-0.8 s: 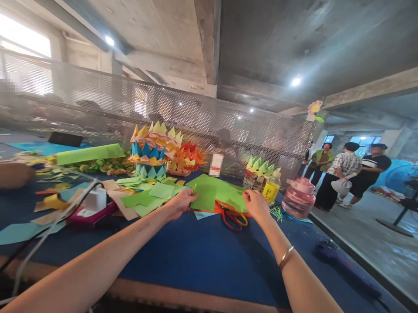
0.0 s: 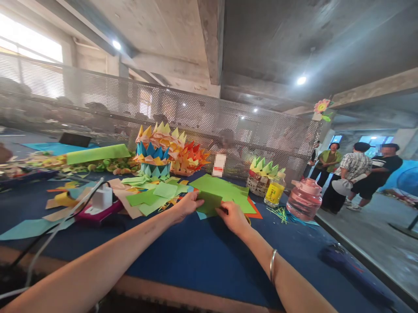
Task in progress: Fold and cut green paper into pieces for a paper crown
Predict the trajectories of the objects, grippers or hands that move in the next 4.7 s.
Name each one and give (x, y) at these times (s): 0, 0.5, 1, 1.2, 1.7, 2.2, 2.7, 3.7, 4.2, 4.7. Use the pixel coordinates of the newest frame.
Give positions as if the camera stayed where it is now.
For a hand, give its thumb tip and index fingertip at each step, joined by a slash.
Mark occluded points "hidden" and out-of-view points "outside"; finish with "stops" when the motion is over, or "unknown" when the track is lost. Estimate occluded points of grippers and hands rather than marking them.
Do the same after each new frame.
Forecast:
small green paper piece: (208, 203) (208, 205) (207, 204) (208, 201) (209, 202) (209, 202) (203, 198) (208, 199) (210, 209) (201, 193)
left hand: (210, 204)/(213, 199) (210, 205)/(213, 199) (209, 205)/(212, 198) (209, 203)/(212, 197) (210, 204)/(211, 200) (211, 205)/(212, 203) (212, 200)/(211, 199) (216, 207)/(217, 202) (212, 216)/(218, 208) (211, 193)/(210, 190)
right hand: (216, 209)/(221, 216) (218, 204)/(216, 184) (214, 205)/(213, 186) (218, 204)/(218, 195) (217, 206)/(219, 214) (220, 206)/(222, 213) (232, 209)/(231, 213) (210, 208)/(220, 197) (212, 217)/(222, 203) (221, 199)/(224, 201)

